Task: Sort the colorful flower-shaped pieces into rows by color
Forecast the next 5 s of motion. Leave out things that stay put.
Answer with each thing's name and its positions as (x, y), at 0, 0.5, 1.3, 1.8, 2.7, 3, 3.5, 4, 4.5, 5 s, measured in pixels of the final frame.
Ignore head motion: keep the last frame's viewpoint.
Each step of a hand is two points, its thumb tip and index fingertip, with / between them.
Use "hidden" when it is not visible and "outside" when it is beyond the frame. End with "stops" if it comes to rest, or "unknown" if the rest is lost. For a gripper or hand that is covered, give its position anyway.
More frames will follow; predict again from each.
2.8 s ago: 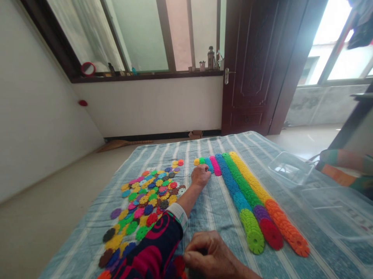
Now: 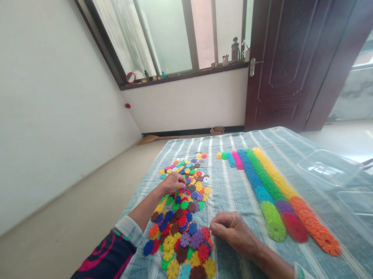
left hand: (183, 186)/(185, 188) (186, 179)/(189, 177) (228, 163)/(232, 161) (228, 166)/(229, 163) (230, 167)/(231, 165) (203, 169)/(205, 168) (189, 176)/(191, 176) (184, 172)/(188, 173) (188, 168)/(190, 166) (187, 164)/(188, 165)
right hand: (211, 227)/(214, 239) (212, 227)/(213, 238) (210, 225)/(207, 231) (210, 225)/(207, 232) (209, 225)/(211, 237) (210, 228)/(214, 239) (210, 228)/(214, 240) (210, 228)/(212, 239) (210, 227)/(212, 238) (211, 226)/(210, 235)

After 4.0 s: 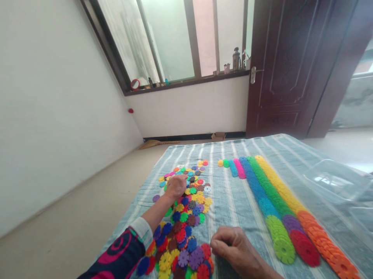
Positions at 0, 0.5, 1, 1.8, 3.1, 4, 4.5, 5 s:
teal flower piece: hidden hidden (189, 173) (235, 171) stops
left hand: (185, 181)/(189, 182) (189, 176)/(191, 174) (188, 172)/(189, 173) (231, 172)/(233, 171) (226, 175)/(227, 175) (185, 186)/(187, 187) (185, 181)/(186, 179) (191, 175)/(192, 178)
right hand: (212, 246)/(214, 259) (212, 244)/(213, 258) (212, 243)/(211, 254) (210, 241)/(210, 250) (211, 243)/(211, 254) (212, 246)/(217, 258) (212, 244)/(212, 255) (212, 243)/(211, 252)

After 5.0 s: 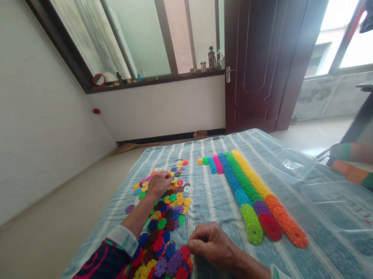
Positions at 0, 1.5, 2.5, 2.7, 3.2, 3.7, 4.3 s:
left hand: (170, 179)/(171, 182) (213, 174)/(213, 172) (179, 194)/(178, 190) (173, 208)/(171, 200) (171, 229)/(175, 217) (152, 216)/(156, 205) (145, 218)/(153, 205)
right hand: (191, 247)/(190, 256) (189, 248)/(188, 254) (190, 250)/(195, 262) (191, 250)/(196, 263) (190, 252)/(197, 266) (191, 254)/(201, 267) (192, 255)/(200, 267)

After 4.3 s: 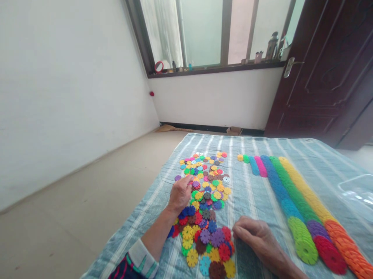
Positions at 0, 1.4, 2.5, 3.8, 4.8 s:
teal flower piece: hidden hidden (236, 212) (228, 207) hidden
left hand: (188, 185)/(194, 178) (191, 174)/(194, 178) (230, 210)/(231, 216) (182, 168)/(183, 169) (178, 169)/(177, 168)
right hand: (234, 229)/(237, 242) (233, 225)/(236, 239) (233, 217)/(232, 209) (230, 205)/(229, 210) unknown

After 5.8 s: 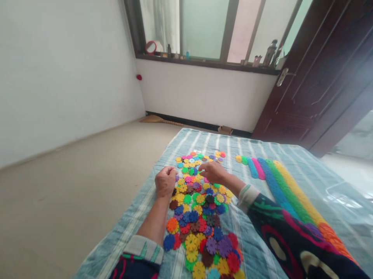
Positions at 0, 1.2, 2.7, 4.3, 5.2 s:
pink flower piece: hidden (242, 167) (261, 174) (262, 179) (262, 179)
right hand: (202, 173)/(198, 172) (243, 166)/(240, 168) (263, 176)/(263, 174) unknown

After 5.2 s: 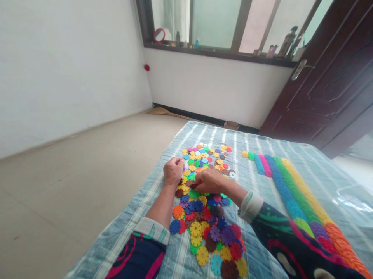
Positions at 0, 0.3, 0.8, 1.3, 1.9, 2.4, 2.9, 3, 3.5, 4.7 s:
pink flower piece: hidden hidden hidden (214, 184) (270, 168) (270, 170) (270, 171) (270, 171) (270, 173) hidden
right hand: (197, 188)/(198, 189) (194, 188)/(197, 189) (203, 184)/(211, 188) (215, 188)/(222, 188) (263, 165)/(266, 169) (271, 170)/(272, 172) (267, 173)/(267, 172) (259, 175)/(259, 174) (220, 200)/(220, 194) (266, 169)/(265, 172)

